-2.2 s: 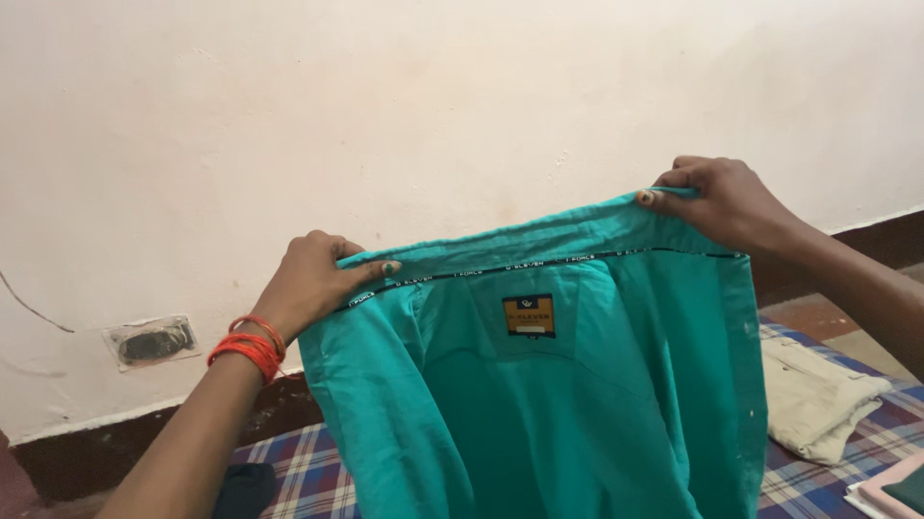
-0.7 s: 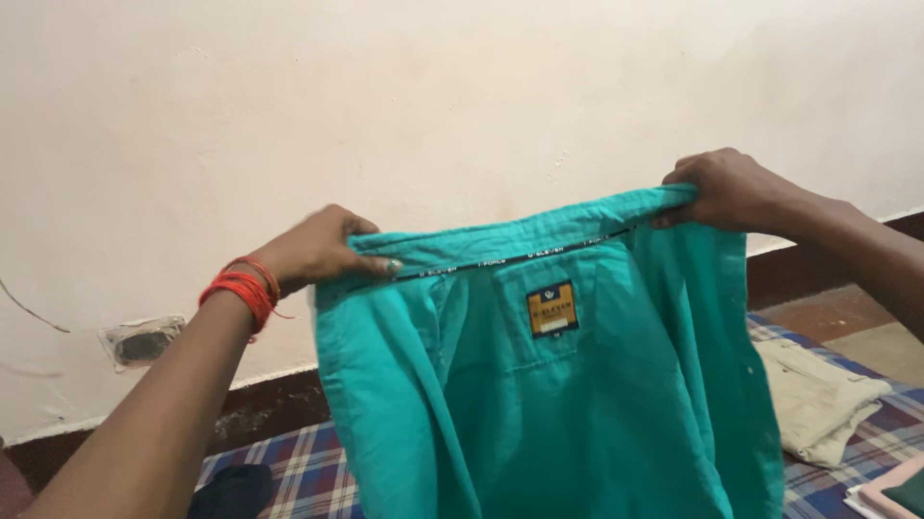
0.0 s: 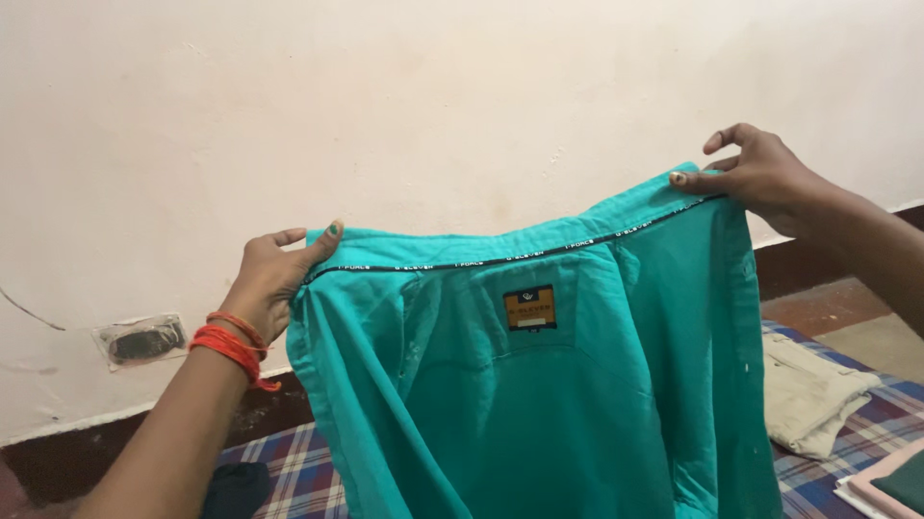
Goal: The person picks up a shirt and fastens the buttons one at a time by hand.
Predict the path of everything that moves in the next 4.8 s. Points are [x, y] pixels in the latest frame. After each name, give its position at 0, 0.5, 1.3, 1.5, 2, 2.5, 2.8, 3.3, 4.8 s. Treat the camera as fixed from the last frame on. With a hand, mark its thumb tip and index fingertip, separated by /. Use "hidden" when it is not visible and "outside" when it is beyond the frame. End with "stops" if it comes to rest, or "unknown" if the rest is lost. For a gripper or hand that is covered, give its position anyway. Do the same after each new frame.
turquoise button-up shirt: [546, 401] [546, 422] [548, 431] [553, 429] [551, 423] [542, 434] [537, 423] [531, 422] [519, 407]
left hand: [334, 229]/[308, 239] [352, 253]/[337, 240] [369, 302]/[373, 281] [363, 302]/[366, 280] [368, 309]/[353, 303] [359, 307]/[356, 298] [349, 283]/[340, 279] [546, 269]/[512, 256] [374, 270]/[389, 247]
right hand: [678, 182]/[706, 148] [691, 207]/[700, 184] [649, 260]/[644, 231] [655, 280]/[648, 244] [667, 255]/[678, 243] [662, 263]/[640, 240] [654, 238]/[665, 249] [536, 208]/[526, 221] [639, 307]/[645, 295]

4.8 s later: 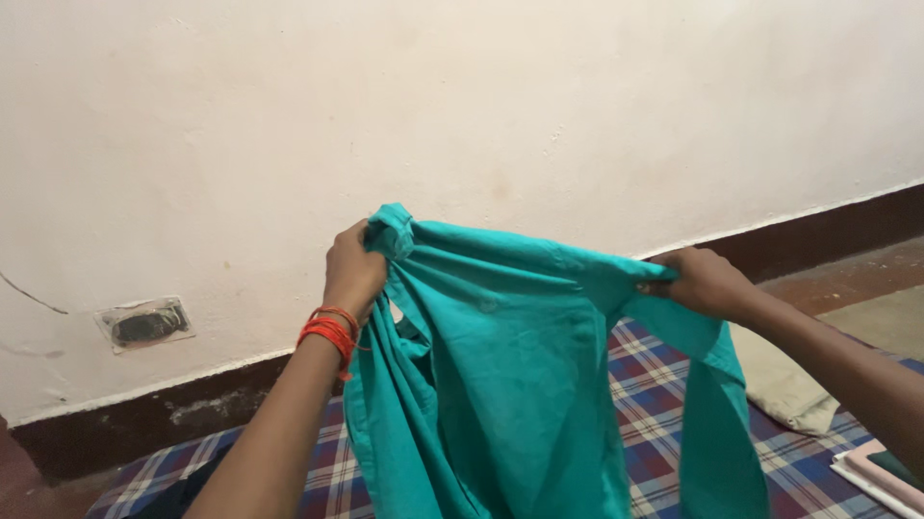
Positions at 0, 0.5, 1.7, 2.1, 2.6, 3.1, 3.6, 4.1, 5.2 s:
turquoise button-up shirt: [520, 389] [546, 395] [579, 346] [601, 331] [614, 330] [618, 327] [602, 320] [572, 340] [523, 364]
left hand: [370, 253]/[385, 229] [435, 249]/[450, 220] [482, 263]/[502, 266] [517, 362]/[501, 342] [578, 390]/[590, 379] [445, 319]/[446, 322] [380, 191]/[390, 201] [520, 211]/[516, 211] [311, 219]/[310, 208]
right hand: [641, 288]/[646, 276] [560, 272]/[562, 251] [574, 166]/[566, 163] [590, 141]/[586, 138] [615, 119]/[609, 124] [627, 128]/[620, 134] [636, 137]/[637, 136] [548, 195]/[529, 163] [712, 135]/[695, 141]

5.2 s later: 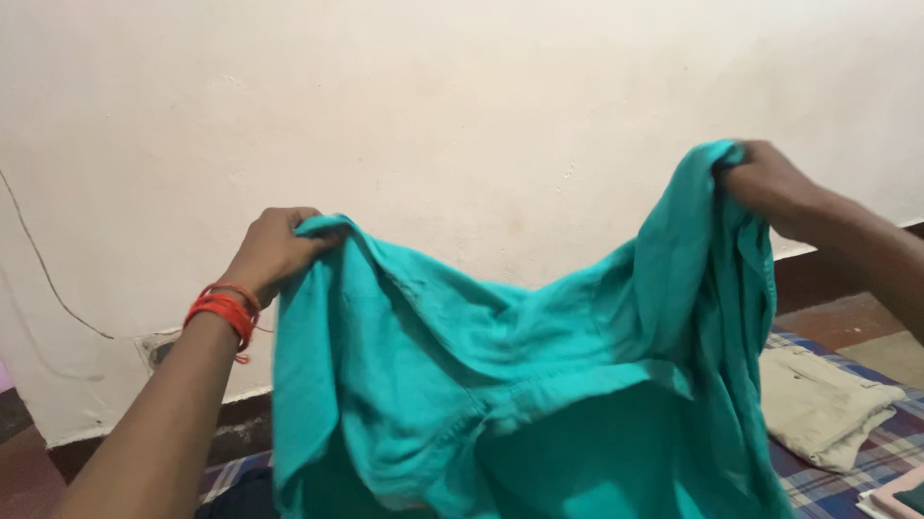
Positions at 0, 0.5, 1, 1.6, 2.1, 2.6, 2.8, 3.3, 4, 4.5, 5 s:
turquoise button-up shirt: [534, 396] [548, 362] [558, 350] [556, 410] [536, 351] [550, 267] [543, 232] [556, 450] outside outside outside
left hand: [336, 252]/[335, 242] [359, 285]/[366, 236] [309, 219]/[311, 237] [373, 304]/[366, 278] [332, 184]/[314, 191] [272, 2]/[260, 49] outside/[220, 29] [386, 415]/[370, 416] [479, 489]/[473, 453] [507, 518]/[492, 480] [502, 518]/[493, 475]
right hand: [717, 176]/[701, 181] [678, 223]/[673, 200] [714, 152]/[723, 177] [668, 259]/[662, 237] [683, 135]/[685, 133] outside outside [650, 380]/[650, 352] [611, 466]/[605, 437] [596, 510]/[596, 466] [583, 494]/[585, 458]

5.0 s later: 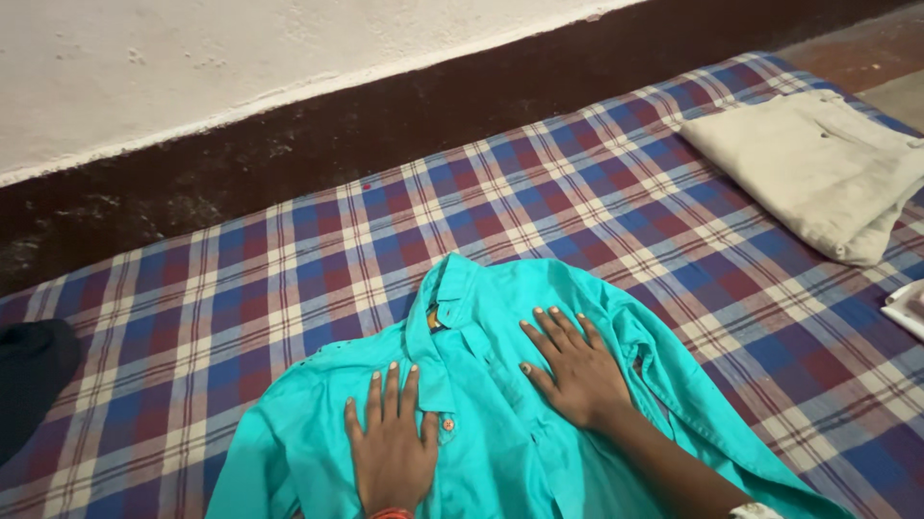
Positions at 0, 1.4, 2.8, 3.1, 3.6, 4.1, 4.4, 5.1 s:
turquoise button-up shirt: [498, 418] [498, 418] [497, 439] [505, 443] [499, 441] [500, 446] [505, 451] [504, 474]
left hand: [430, 413]/[412, 365] [460, 461]/[436, 407] [436, 466]/[427, 441] [415, 460]/[413, 449] [445, 459]/[438, 433] [425, 453]/[424, 432] [429, 434]/[426, 445] [467, 463]/[468, 451]
right hand: [527, 368]/[527, 321] [532, 444]/[529, 381] [601, 396]/[605, 395] outside [545, 428]/[540, 395] [560, 430]/[542, 399] [575, 384]/[585, 384] [516, 452]/[508, 402]

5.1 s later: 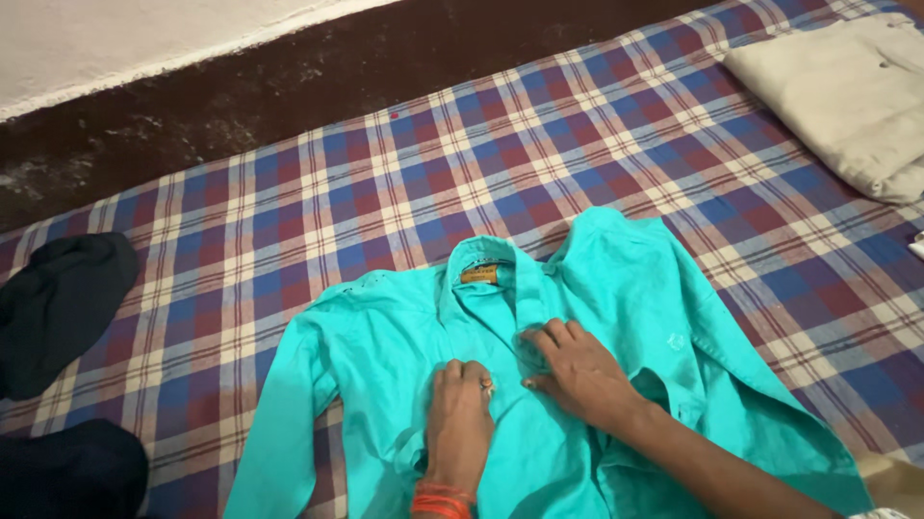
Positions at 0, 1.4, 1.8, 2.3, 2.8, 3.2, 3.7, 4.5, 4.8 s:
left hand: [485, 393]/[486, 382] [519, 352]/[518, 351] [515, 353]/[513, 352] [506, 360]/[506, 354] [506, 357]/[502, 356] [504, 351]/[509, 344] [499, 349]/[502, 356] [495, 347]/[496, 344] [498, 348]/[497, 349]
right hand: [532, 384]/[526, 339] [533, 349]/[533, 334] [529, 356]/[525, 338] [524, 364]/[520, 353] [522, 353]/[517, 362] [524, 348]/[521, 349] [520, 367]/[518, 350] [521, 366]/[522, 363] [520, 366]/[523, 359]

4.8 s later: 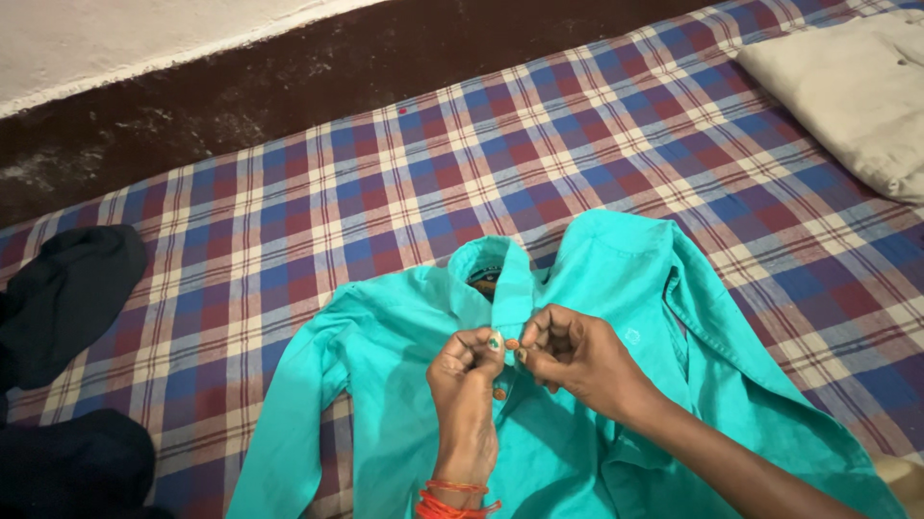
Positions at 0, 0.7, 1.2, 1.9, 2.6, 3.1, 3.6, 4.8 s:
left hand: [501, 337]/[500, 339] [521, 338]/[517, 325] [538, 366]/[524, 364] [524, 350]/[526, 339] [529, 351]/[533, 357] [518, 355]/[506, 352] [527, 358]/[526, 353] [520, 349]/[518, 348]
right hand: [523, 356]/[526, 349] [529, 368]/[533, 324] [543, 328]/[529, 319] [536, 365]/[521, 335] [541, 364]/[538, 351] [551, 329]/[562, 309] [540, 352]/[540, 305] [539, 354]/[527, 310]

